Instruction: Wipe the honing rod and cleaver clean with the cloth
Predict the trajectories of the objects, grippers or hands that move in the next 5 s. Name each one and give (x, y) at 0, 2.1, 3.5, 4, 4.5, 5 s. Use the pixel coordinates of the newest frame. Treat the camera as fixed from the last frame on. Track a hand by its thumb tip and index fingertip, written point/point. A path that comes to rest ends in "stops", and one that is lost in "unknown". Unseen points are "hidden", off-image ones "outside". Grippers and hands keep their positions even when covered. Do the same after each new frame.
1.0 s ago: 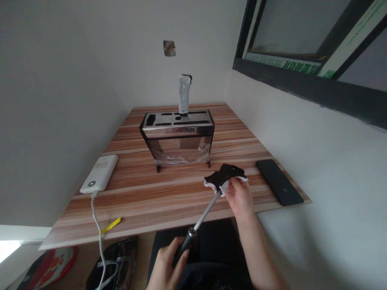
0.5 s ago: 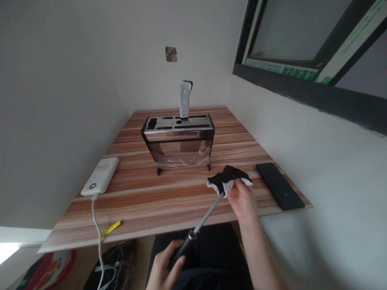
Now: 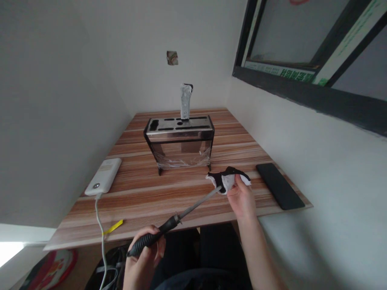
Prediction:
black-handled honing rod: (175, 220) hidden (156, 41) (175, 85) (177, 107) (179, 116)
black and white cloth: (228, 179) (207, 196) stops
right hand: (237, 174)/(235, 171) (217, 156)/(218, 150) (210, 157)/(212, 155) stops

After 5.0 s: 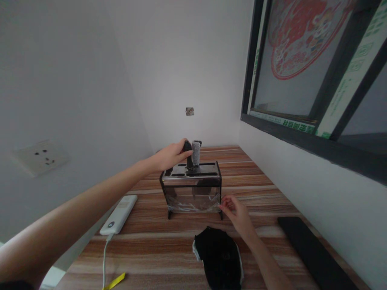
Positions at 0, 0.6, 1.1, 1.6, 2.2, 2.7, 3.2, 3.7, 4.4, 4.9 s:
steel cleaver with wrapped handle: (197, 164) (197, 164) (197, 164) (197, 164) (197, 164) (197, 164) (200, 160) (205, 149) (202, 135) (200, 109)
left hand: (194, 153)/(189, 153) (194, 155)/(190, 154) (197, 149)/(191, 145) (200, 142)/(197, 137) (197, 155)/(198, 150) (199, 154)/(198, 151) (200, 146)/(199, 144) (199, 122)/(198, 120) (192, 100)/(190, 98) (167, 64)/(161, 58)

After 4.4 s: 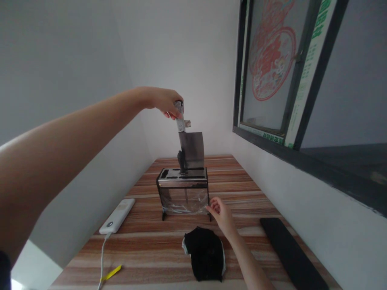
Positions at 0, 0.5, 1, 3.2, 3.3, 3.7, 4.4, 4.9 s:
black and white cloth: (204, 252) (204, 252) (204, 252) (204, 252) (204, 252) (206, 251) (216, 258) (210, 244)
steel cleaver with wrapped handle: (191, 144) (186, 125) (181, 169) hidden hidden (168, 256) (175, 254) (186, 251)
left hand: (182, 118)/(182, 116) (164, 98)/(160, 93) (144, 181)/(140, 173) unknown
right hand: (206, 205)/(210, 204) (206, 204)/(209, 204) (159, 243)/(163, 204) (207, 248)/(207, 239) (201, 256)/(201, 250) (213, 259)/(214, 249) (222, 250)/(224, 252) (209, 261)/(203, 246)

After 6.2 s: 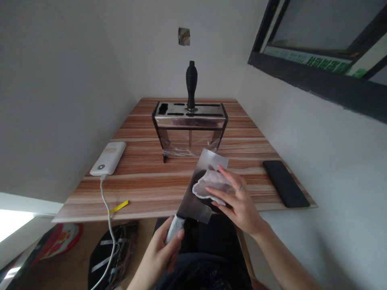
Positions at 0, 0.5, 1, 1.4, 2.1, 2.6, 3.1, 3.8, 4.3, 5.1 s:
black and white cloth: (211, 186) (213, 189) (224, 184) (219, 180) (245, 184) (214, 183) (195, 206) (208, 173) (205, 179) (204, 192)
steel cleaver with wrapped handle: (196, 193) (199, 194) (201, 194) (199, 195) (200, 189) (195, 199) (205, 176) (194, 202) (191, 204) (188, 193)
left hand: (185, 229)/(185, 222) (187, 229)/(183, 234) (187, 228)/(184, 234) (187, 230)/(185, 235) (183, 225)/(182, 228) (186, 231)/(185, 233) (187, 231)/(185, 221) (184, 238)/(180, 235) (185, 239)/(179, 238) (183, 234)/(178, 233)
right hand: (214, 200)/(206, 189) (217, 198)/(209, 188) (230, 183)/(221, 179) (212, 196)/(210, 178) (246, 193)/(239, 183) (209, 207)/(196, 188) (195, 236)/(177, 214) (205, 187)/(194, 170) (203, 196)/(191, 180) (205, 212)/(188, 195)

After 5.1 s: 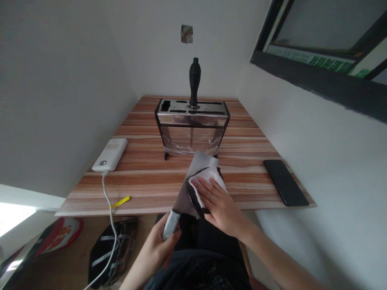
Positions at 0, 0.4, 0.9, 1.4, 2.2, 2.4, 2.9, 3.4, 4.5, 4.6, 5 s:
black and white cloth: (206, 188) (199, 192) (191, 207) (197, 201) (209, 169) (208, 172) (210, 172) hidden (208, 186) stops
steel cleaver with wrapped handle: (189, 189) (205, 163) (206, 173) (209, 171) (196, 196) (195, 199) (194, 189) (197, 183) (193, 193) (193, 193) (191, 190)
left hand: (184, 229)/(179, 228) (186, 229)/(180, 229) (188, 231)/(185, 222) (190, 230)/(186, 226) (187, 229)/(182, 229) (187, 229)/(182, 230) (186, 228)/(181, 229) (186, 225)/(180, 228) (193, 229)/(186, 229) (192, 228)/(186, 228) (189, 225)/(184, 228)
right hand: (205, 209)/(189, 191) (201, 217)/(181, 204) (198, 227)/(177, 215) (202, 221)/(183, 209) (209, 184)/(197, 166) (207, 190)/(194, 172) (211, 192)/(203, 170) unknown

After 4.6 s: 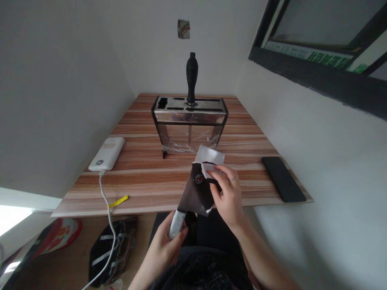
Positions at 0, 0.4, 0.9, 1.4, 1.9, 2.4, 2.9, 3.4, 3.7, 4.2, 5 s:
black and white cloth: (206, 184) (204, 186) (210, 182) (221, 191) (224, 203) (226, 175) (205, 189) (198, 192) (206, 165) (206, 155) (190, 205)
steel cleaver with wrapped handle: (192, 191) (190, 188) (190, 182) (198, 181) (199, 182) (201, 188) (196, 173) (205, 165) (198, 193) (197, 190) (196, 171)
right hand: (214, 181)/(205, 171) (213, 181)/(205, 180) (214, 174)/(218, 167) (217, 182)/(213, 185) (222, 191)/(216, 190) (233, 181)/(227, 164) (210, 207)/(193, 191) (207, 211)/(189, 198) (208, 181)/(195, 165) (203, 168)/(195, 150) (193, 226)/(179, 206)

